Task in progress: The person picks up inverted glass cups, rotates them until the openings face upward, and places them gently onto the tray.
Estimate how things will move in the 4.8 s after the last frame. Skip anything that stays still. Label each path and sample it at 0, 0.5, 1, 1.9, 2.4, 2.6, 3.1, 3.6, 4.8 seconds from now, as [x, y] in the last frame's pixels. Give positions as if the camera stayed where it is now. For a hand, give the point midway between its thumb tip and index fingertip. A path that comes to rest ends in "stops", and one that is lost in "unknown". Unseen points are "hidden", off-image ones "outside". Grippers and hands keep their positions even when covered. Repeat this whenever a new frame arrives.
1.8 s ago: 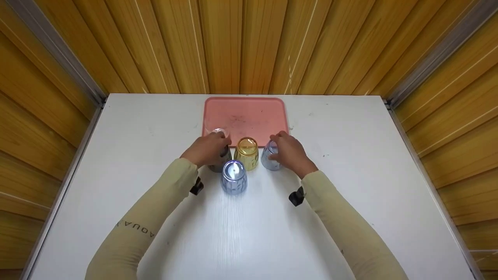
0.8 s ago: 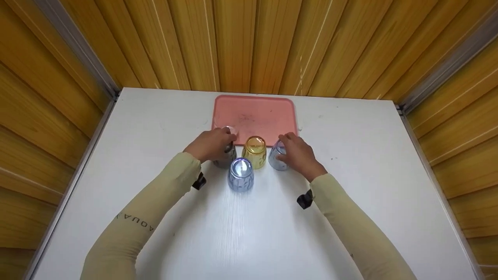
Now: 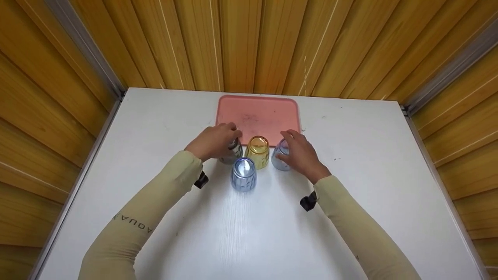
smoky gray glass cup: [231, 150] [232, 149] [233, 148] [237, 146] [238, 145] [239, 143] [240, 143] [247, 143] [256, 144]
left hand: [241, 151] [242, 151] [242, 148] [245, 146] [248, 144] [249, 143] [250, 142] [257, 141] [262, 140]
right hand: [283, 147] [281, 145] [277, 146] [271, 147] [268, 147] [266, 146] [264, 147] stops

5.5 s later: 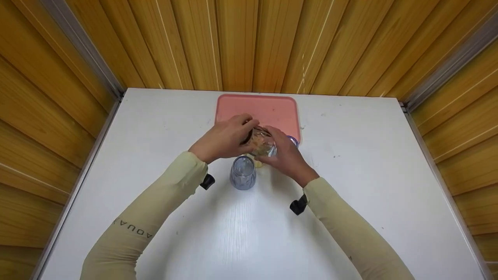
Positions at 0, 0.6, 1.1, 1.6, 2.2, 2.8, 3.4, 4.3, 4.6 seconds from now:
left hand: [261, 141] [261, 146] [261, 150] [261, 149] [259, 147] [261, 145] [261, 146] [266, 146] [270, 146]

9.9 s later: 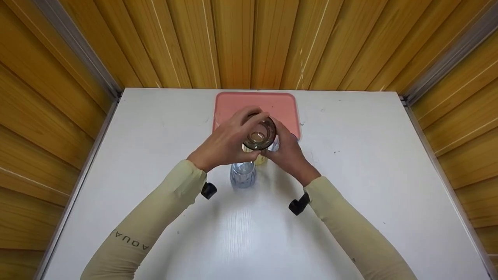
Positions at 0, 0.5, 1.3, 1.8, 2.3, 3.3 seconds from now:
smoky gray glass cup: [258, 133] [257, 131] [256, 131] [252, 126] [249, 122] [244, 116]
left hand: [269, 136] [269, 137] [271, 140] [265, 135] [263, 129] [260, 126]
right hand: [266, 136] [266, 134] [267, 134] [275, 133] [282, 137] [287, 140]

